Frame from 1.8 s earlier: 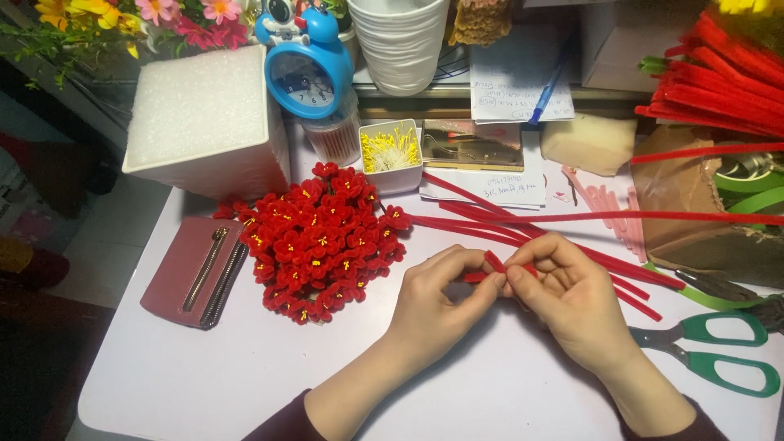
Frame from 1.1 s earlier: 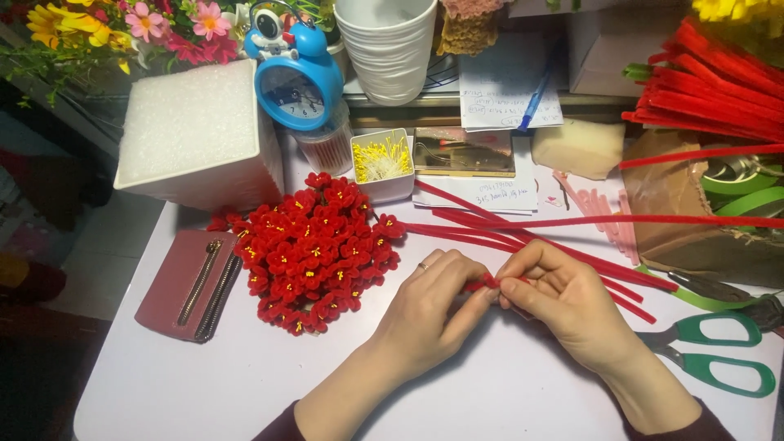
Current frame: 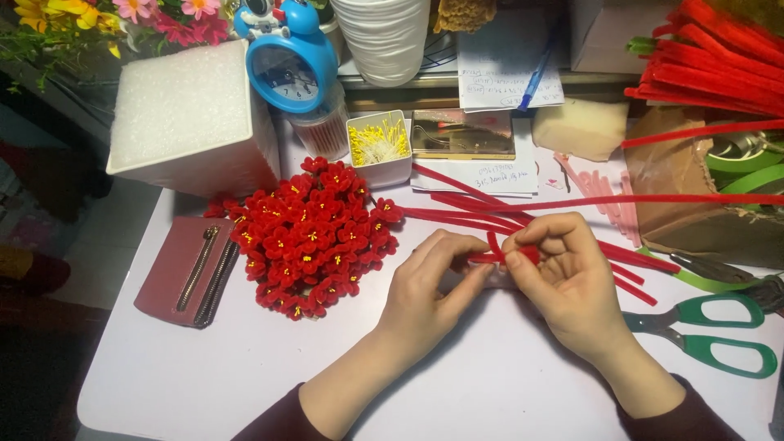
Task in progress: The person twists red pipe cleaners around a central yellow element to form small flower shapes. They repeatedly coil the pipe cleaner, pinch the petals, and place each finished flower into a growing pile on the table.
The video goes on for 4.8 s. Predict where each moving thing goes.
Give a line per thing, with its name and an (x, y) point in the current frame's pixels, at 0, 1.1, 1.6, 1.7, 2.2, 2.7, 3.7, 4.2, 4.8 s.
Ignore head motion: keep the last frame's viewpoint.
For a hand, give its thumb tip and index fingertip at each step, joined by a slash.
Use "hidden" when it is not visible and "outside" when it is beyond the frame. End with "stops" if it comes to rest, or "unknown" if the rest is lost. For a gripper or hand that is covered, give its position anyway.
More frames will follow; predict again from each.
red pipe cleaner flower with yellow center: (521, 255) (515, 250) (520, 250) (521, 250) (516, 250) (520, 253) (494, 271) (501, 268) (520, 277)
left hand: (488, 267)/(485, 249) (492, 263)/(491, 250) (487, 258)/(486, 240) (488, 259)/(494, 243) (485, 261)/(489, 278) (495, 275)/(493, 254) (485, 273)/(483, 267) (492, 274)/(490, 268) (490, 270)/(489, 262)
right hand: (515, 258)/(528, 239) (509, 261)/(537, 253) (515, 262)/(538, 256) (517, 261)/(541, 257) (511, 259)/(536, 253) (511, 260)/(540, 257) (497, 283)/(513, 289) (509, 284)/(518, 281) (501, 274)/(495, 273)

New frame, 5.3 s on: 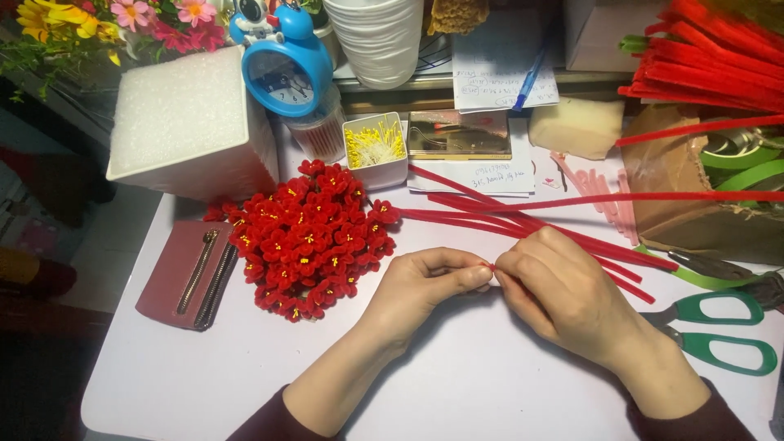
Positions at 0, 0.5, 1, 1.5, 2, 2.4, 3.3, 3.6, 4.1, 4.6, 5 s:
red pipe cleaner flower with yellow center: (505, 274) (524, 282) (530, 268) (513, 256) (476, 253) (480, 252) (481, 258) (484, 256) (482, 263) (475, 277) (476, 256)
left hand: (486, 274)/(485, 267) (489, 278)/(488, 274) (489, 272)/(488, 266) (480, 261)/(479, 253) (478, 263)/(479, 243) (477, 263)/(471, 218) (472, 269)/(457, 202) (473, 267)/(458, 201) (474, 262)/(460, 216) (470, 259)/(465, 233) (464, 252)/(458, 224)
right hand: (497, 274)/(497, 275) (500, 280)/(501, 280) (499, 267)/(492, 275) (499, 275)/(509, 231) (496, 275)/(492, 259) (501, 273)/(505, 242) (508, 261)/(513, 236) (507, 255)/(509, 231) (494, 264)/(491, 251) (485, 275)/(483, 253) (495, 267)/(503, 246)

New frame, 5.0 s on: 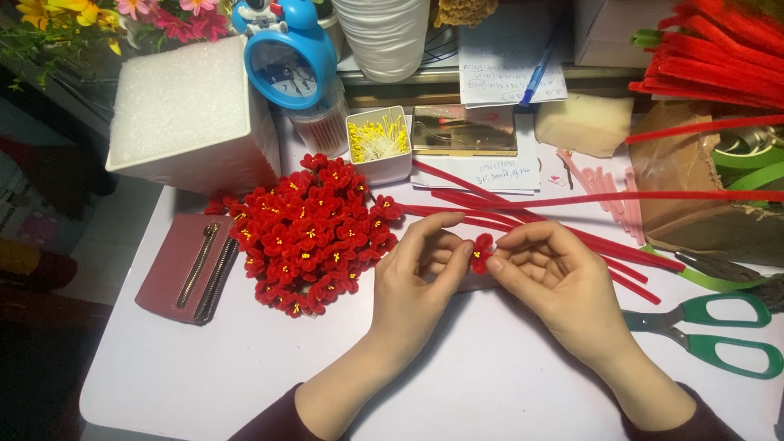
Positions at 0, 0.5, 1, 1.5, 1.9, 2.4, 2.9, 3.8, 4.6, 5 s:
red pipe cleaner flower with yellow center: (480, 254) (488, 257) (487, 264) (484, 255) (477, 249) (491, 262) (490, 261) (494, 270) stops
left hand: (469, 249)/(463, 221) (491, 277)/(482, 210) (476, 264)/(472, 210) (472, 258)/(464, 212) (471, 260)/(469, 230) (485, 268)/(489, 251) (486, 268)/(490, 242) (482, 272)/(491, 258) (481, 267)/(489, 251) (482, 267)/(495, 255)
right hand: (499, 265)/(508, 244) (499, 266)/(509, 240) (495, 273)/(498, 244) (504, 257)/(512, 226) (487, 267)/(494, 270) (503, 265)/(502, 272) (502, 260)/(500, 271) (505, 269)/(503, 258) (502, 258)/(508, 254) (504, 259)/(515, 261)

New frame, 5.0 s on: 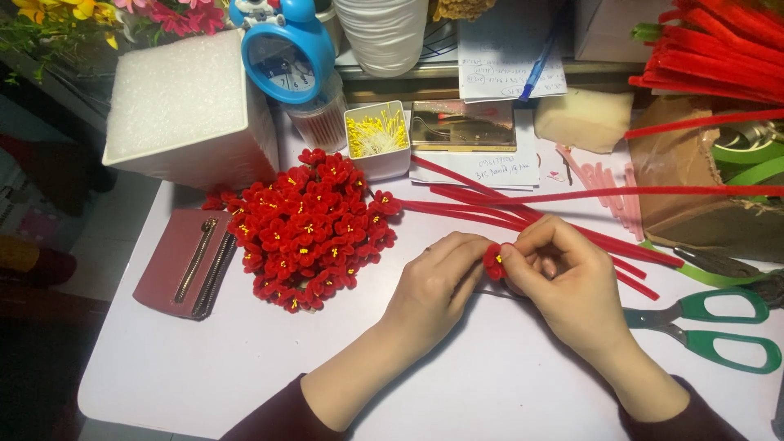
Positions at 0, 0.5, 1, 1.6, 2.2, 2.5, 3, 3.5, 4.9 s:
right hand: (504, 254)/(516, 256) (502, 260)/(503, 250) (512, 258)/(519, 259) (500, 261)/(504, 252) (502, 270)/(522, 242) (505, 267)/(516, 235) (519, 240)/(522, 223) (499, 263)/(502, 248) (495, 274)/(501, 267)

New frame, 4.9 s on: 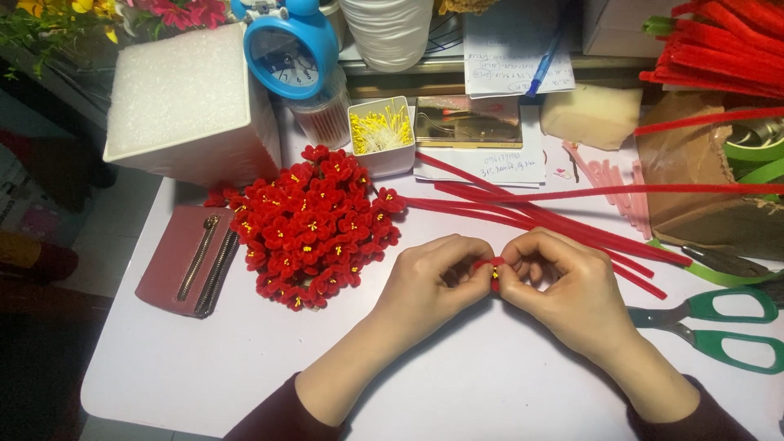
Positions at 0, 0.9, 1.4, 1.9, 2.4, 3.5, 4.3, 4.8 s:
red pipe cleaner flower with yellow center: (494, 273) (494, 272) (502, 257) (492, 265) (494, 255) (488, 247) stops
left hand: (491, 269)/(492, 258) (490, 267)/(489, 264) (493, 264)/(497, 246) (494, 269)/(492, 254) (489, 259)/(495, 245) (485, 251)/(481, 245) (482, 248)/(478, 245) (482, 253)/(479, 254)
right hand: (500, 273)/(505, 265) (499, 276)/(507, 268) (520, 247)/(522, 243) (501, 262)/(503, 255) (527, 241)/(535, 221) (493, 259)/(508, 245) (485, 269)/(511, 258) (489, 264)/(507, 269)

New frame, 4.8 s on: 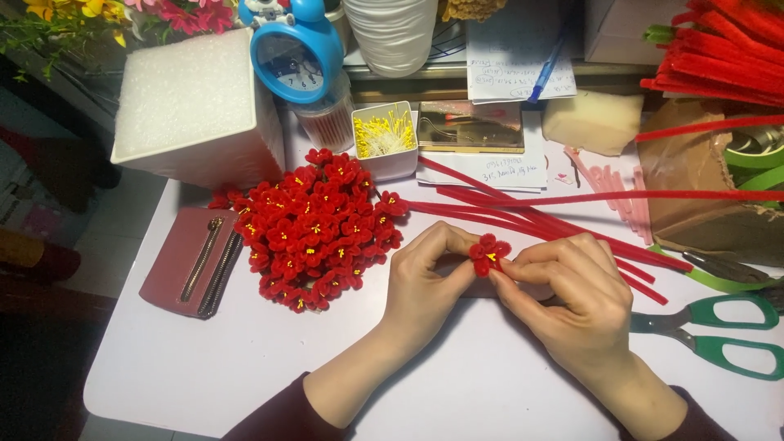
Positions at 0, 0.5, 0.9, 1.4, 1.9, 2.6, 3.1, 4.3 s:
left hand: (484, 258)/(481, 259) (486, 258)/(479, 257) (490, 258)/(481, 259) (489, 263)/(482, 259) (485, 259)/(482, 259) (494, 264)/(488, 259) (490, 260)/(492, 250) (483, 258)/(490, 243)
right hand: (491, 270)/(509, 274) (489, 273)/(506, 270) (490, 275)/(492, 264) (495, 279)/(493, 270) (484, 276)/(492, 262) (522, 277)/(519, 262) (498, 264)/(498, 258) (494, 271)/(493, 257)

